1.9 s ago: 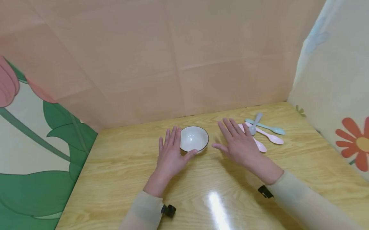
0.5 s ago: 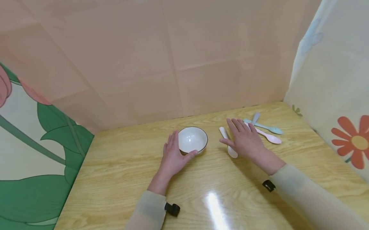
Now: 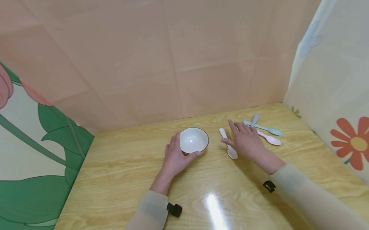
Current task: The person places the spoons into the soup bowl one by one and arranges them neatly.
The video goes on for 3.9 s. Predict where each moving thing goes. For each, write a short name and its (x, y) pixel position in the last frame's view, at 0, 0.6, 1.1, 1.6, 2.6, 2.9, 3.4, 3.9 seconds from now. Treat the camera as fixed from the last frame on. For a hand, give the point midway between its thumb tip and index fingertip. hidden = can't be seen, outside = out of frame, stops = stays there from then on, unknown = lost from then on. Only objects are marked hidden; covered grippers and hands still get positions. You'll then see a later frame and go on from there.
white plastic spoon: (228, 143) (228, 143) (228, 143) (227, 143) (227, 143) (226, 138) (223, 129) (213, 125)
right hand: (232, 130) (231, 130) (230, 132) (231, 133) (228, 133) (227, 128) (226, 118) (215, 113)

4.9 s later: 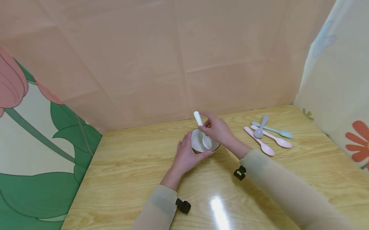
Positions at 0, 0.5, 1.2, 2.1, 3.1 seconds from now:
right hand: (206, 120) (204, 123) (203, 125) (212, 122) (249, 112)

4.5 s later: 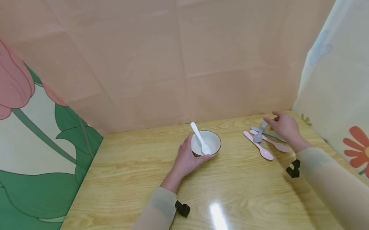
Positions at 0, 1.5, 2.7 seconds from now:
right hand: (276, 115) (277, 122) (273, 124)

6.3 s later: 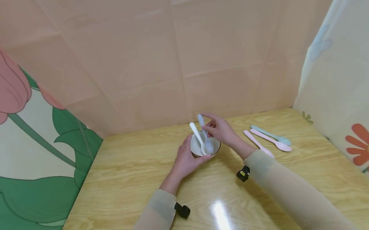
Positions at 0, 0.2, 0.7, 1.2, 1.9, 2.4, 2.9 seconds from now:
right hand: (209, 120) (207, 122) (206, 124) (206, 124) (207, 126) (209, 126) (217, 123)

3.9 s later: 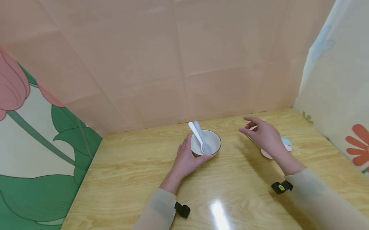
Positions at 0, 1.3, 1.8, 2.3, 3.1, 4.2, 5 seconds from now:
pink plastic spoon: (262, 149) (259, 144) (259, 144) (258, 145) (253, 141) (235, 132) (223, 129)
right hand: (248, 124) (262, 133) (262, 137) (260, 138) (255, 132) (239, 121) (227, 117)

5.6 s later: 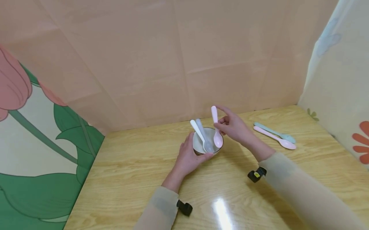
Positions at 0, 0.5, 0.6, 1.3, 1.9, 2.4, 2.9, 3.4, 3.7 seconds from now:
pink plastic spoon: (217, 127) (213, 128) (212, 129) (209, 131) (208, 133) stops
right hand: (222, 115) (218, 116) (217, 117) (214, 120) (213, 122) (212, 123) (212, 125) (215, 125) (220, 122)

